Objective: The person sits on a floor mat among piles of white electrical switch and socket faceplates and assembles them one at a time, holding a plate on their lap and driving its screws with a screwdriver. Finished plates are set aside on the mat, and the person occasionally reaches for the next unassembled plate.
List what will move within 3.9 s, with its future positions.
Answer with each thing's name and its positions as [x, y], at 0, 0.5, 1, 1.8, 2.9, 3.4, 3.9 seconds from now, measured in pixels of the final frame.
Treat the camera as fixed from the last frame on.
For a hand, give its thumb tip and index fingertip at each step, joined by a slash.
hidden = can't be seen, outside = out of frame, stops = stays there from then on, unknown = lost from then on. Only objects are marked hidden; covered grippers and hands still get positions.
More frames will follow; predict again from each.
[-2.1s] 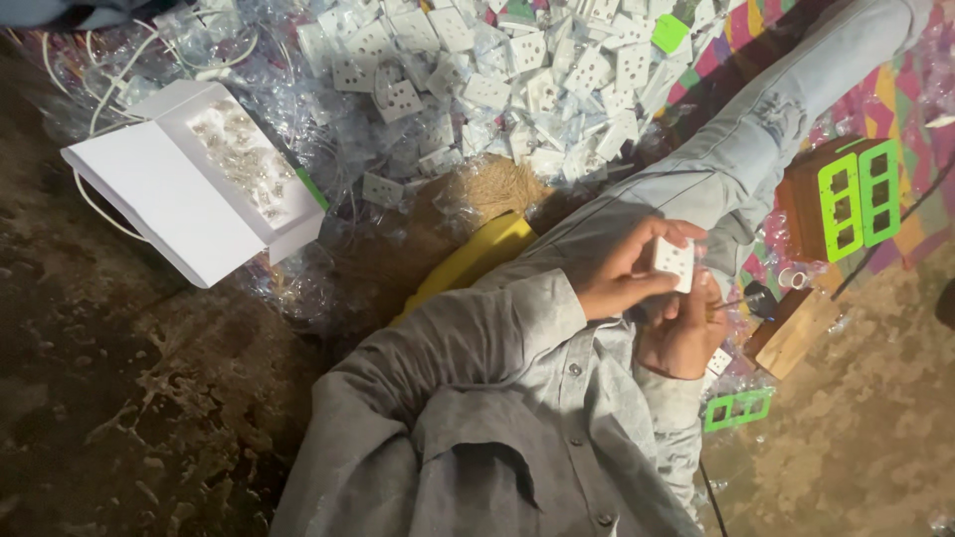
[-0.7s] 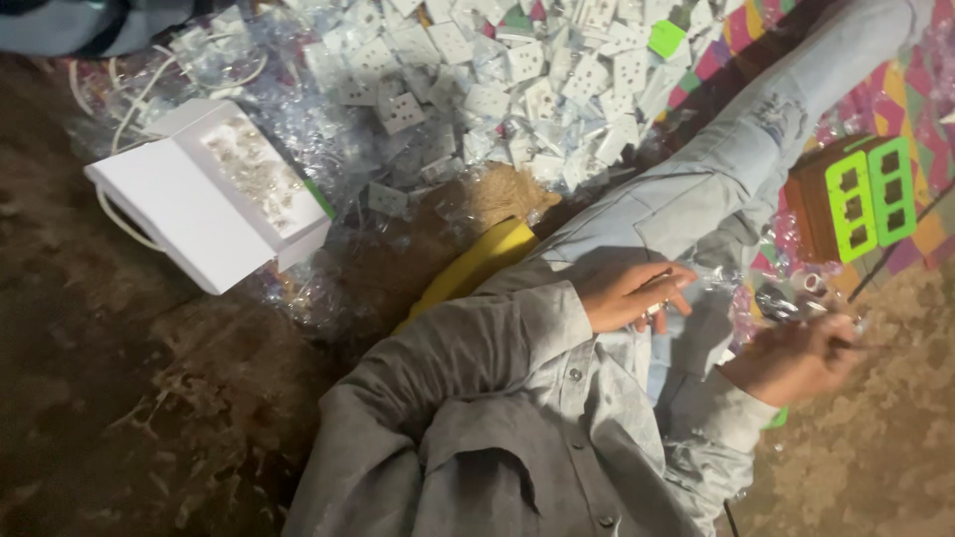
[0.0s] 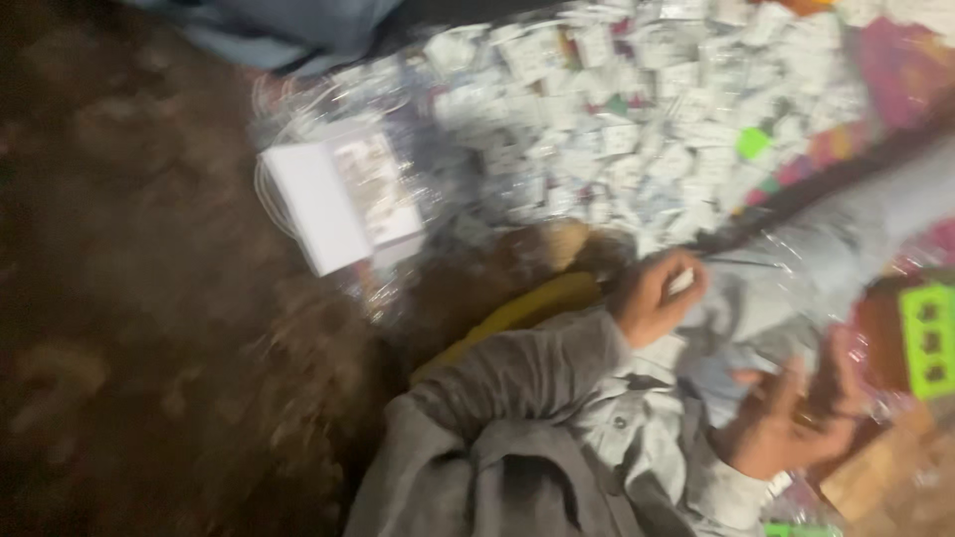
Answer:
white socket plate: [680, 280] [444, 155] [513, 192] [652, 266] hidden hidden hidden
yellow-handled screwdriver: [825, 419] [761, 375] hidden hidden hidden [719, 370] hidden
left hand: [702, 283]/[701, 279] [429, 124]/[433, 125] [484, 131]/[494, 127] [649, 286]/[664, 265] outside unknown
right hand: [786, 351]/[832, 336] [741, 340]/[745, 332] [650, 277]/[654, 241] [636, 284]/[650, 265] [685, 331]/[687, 323] [712, 345]/[698, 338] [742, 255]/[746, 244]

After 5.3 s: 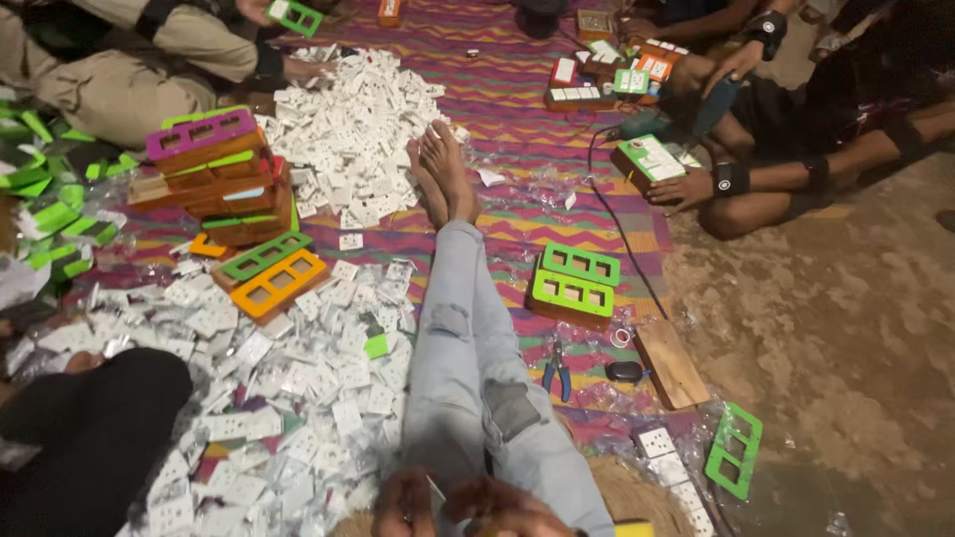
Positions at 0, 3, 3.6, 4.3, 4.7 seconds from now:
right hand: [488, 500]/[466, 475] outside outside [557, 423]/[566, 407] unknown

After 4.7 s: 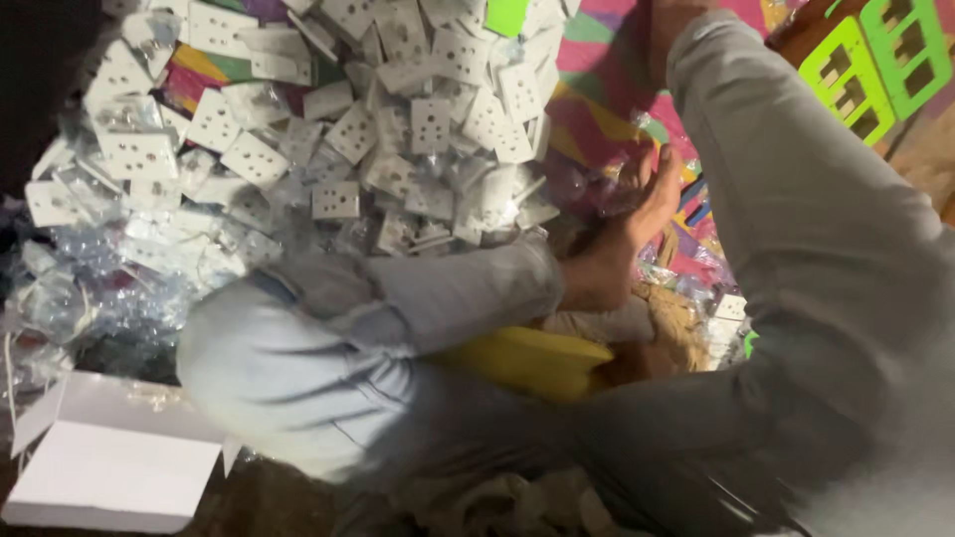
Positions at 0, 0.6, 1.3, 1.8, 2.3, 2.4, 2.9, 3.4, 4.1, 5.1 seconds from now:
white socket plate: hidden hidden [202, 452] [499, 510] outside outside [504, 382] [503, 247] [464, 231] [462, 189]
yellow-handled screwdriver: hidden hidden hidden hidden outside outside [556, 400] [545, 266] [510, 253] [547, 222]
left hand: [632, 184]/[622, 169] [470, 222]/[453, 218] [179, 450]/[181, 430] outside/[488, 384] outside outside [450, 390]/[473, 351] [467, 248]/[477, 242] [421, 226]/[460, 217] [418, 159]/[460, 167]

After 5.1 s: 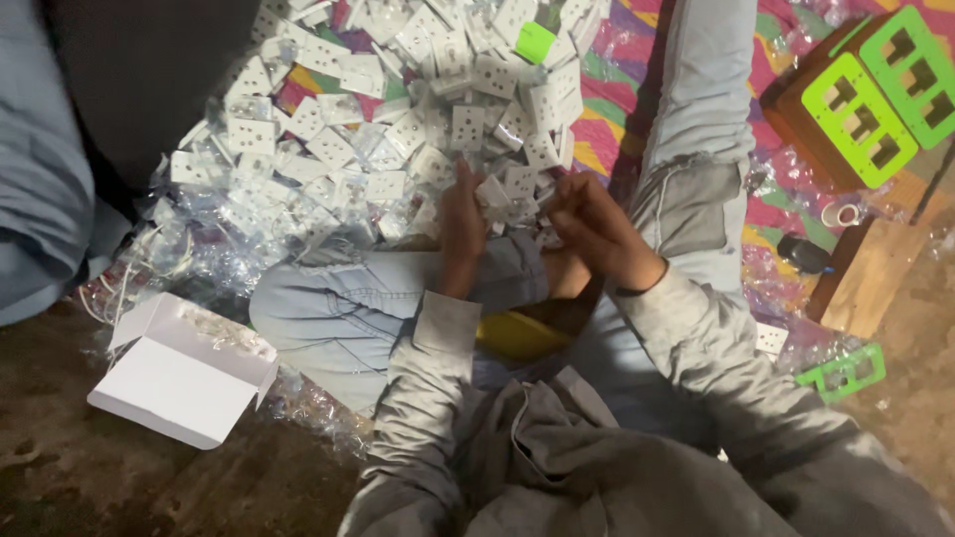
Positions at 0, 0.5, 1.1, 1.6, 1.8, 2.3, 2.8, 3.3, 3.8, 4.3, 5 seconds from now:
white socket plate: [492, 195] [502, 215] [506, 214] [534, 212] [539, 214] [534, 215] [528, 214] [522, 212] [488, 199] [501, 210] [512, 210]
yellow-handled screwdriver: [552, 201] hidden hidden [581, 246] [587, 236] hidden hidden hidden [536, 250] [545, 253] [542, 226]
left hand: [457, 166]/[492, 177] [482, 191]/[497, 218] [485, 193]/[499, 216] [517, 207]/[514, 197] [525, 205]/[529, 203] [527, 195]/[528, 224] [511, 194]/[528, 207] [487, 184]/[500, 191] [458, 180]/[482, 184] [468, 189]/[486, 193] [481, 191]/[501, 203]
right hand: [555, 225]/[561, 209] [523, 237]/[521, 215] [529, 238]/[518, 210] [558, 231]/[549, 229] [562, 221]/[553, 225] [547, 259]/[538, 227] [550, 230]/[545, 215] [556, 244]/[554, 211] [538, 269]/[538, 243] [538, 269]/[542, 245] [528, 240]/[548, 228]

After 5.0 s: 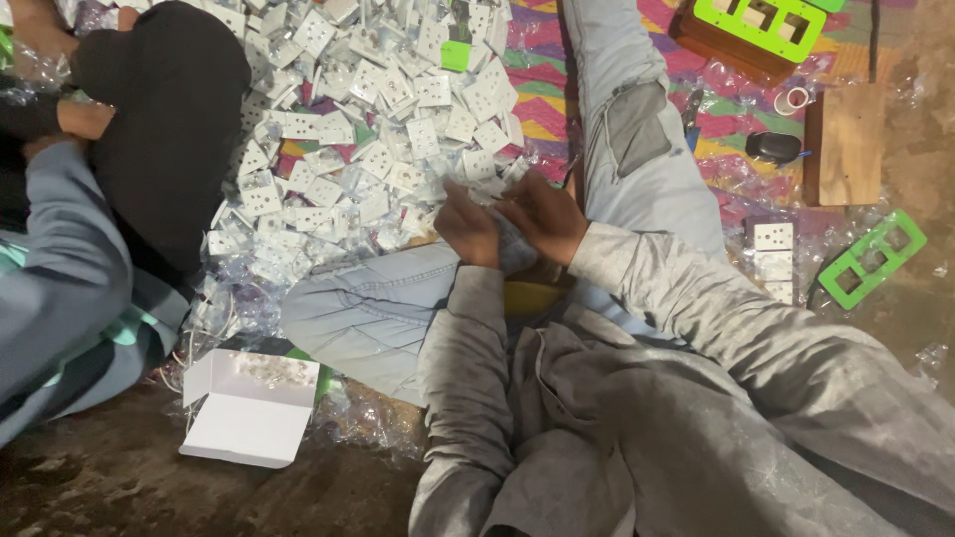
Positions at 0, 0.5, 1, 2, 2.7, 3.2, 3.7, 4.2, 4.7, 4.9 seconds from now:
white socket plate: [485, 194] [490, 193] [494, 192] [490, 193] [500, 188] [503, 192] [497, 191] [518, 217] [486, 195] [490, 185]
yellow-handled screwdriver: [510, 194] [489, 206] hidden hidden hidden hidden hidden [573, 141] [544, 165] [508, 190]
left hand: [450, 183]/[477, 194] [467, 190]/[506, 179] [458, 171]/[487, 184] [461, 166]/[480, 173] [465, 166]/[502, 168] [480, 179]/[488, 168] [469, 187]/[475, 173] [486, 180]/[515, 191] [460, 183]/[478, 175] [468, 180]/[471, 173]
right hand: [502, 209]/[516, 194] [503, 215]/[508, 201] [506, 212]/[508, 176] [502, 221]/[504, 207] [514, 196]/[510, 192] [503, 201]/[500, 194] [509, 190]/[504, 190] [541, 145]/[544, 150] [508, 178]/[518, 175] [497, 204]/[498, 182]

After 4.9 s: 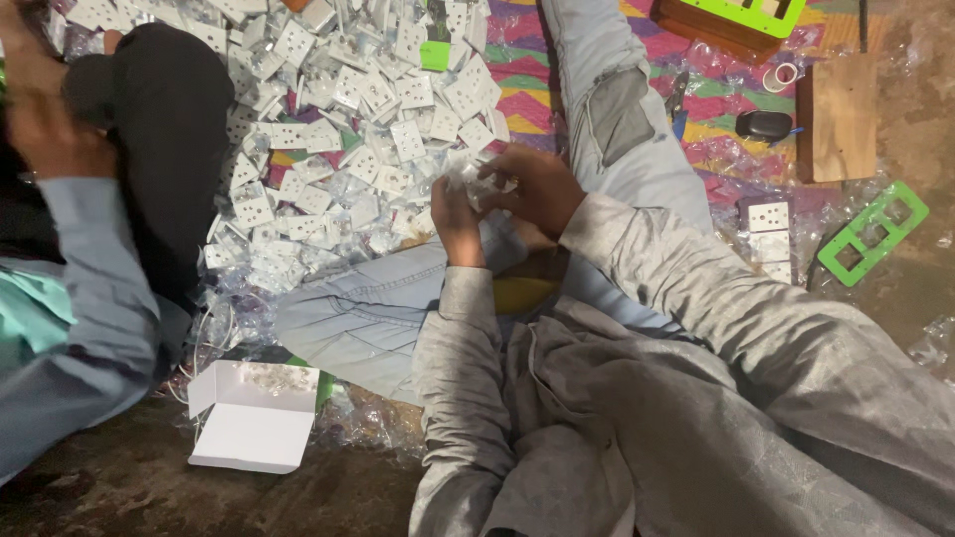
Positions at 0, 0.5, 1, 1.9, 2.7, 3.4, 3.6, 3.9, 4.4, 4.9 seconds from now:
white socket plate: [477, 182] [484, 177] [489, 181] [496, 188] [449, 202] [493, 167] [496, 190] hidden hidden hidden
yellow-handled screwdriver: [494, 186] [392, 268] [263, 371] [516, 176] [558, 114] [529, 11] outside outside hidden hidden
left hand: [456, 179]/[459, 171] [460, 146]/[454, 141] [452, 141]/[461, 150] [474, 151]/[477, 161] [441, 179]/[433, 181] [451, 165]/[487, 147] [435, 172]/[464, 166] [409, 182]/[440, 177] [423, 183]/[434, 184] [443, 166]/[446, 153]
right hand: [484, 201]/[483, 178] [497, 184]/[502, 173] [265, 371]/[226, 367] [493, 189]/[497, 178] [526, 122]/[533, 127] [497, 198]/[499, 158] [497, 168]/[507, 174] outside [475, 178]/[472, 136] [475, 188]/[469, 156]

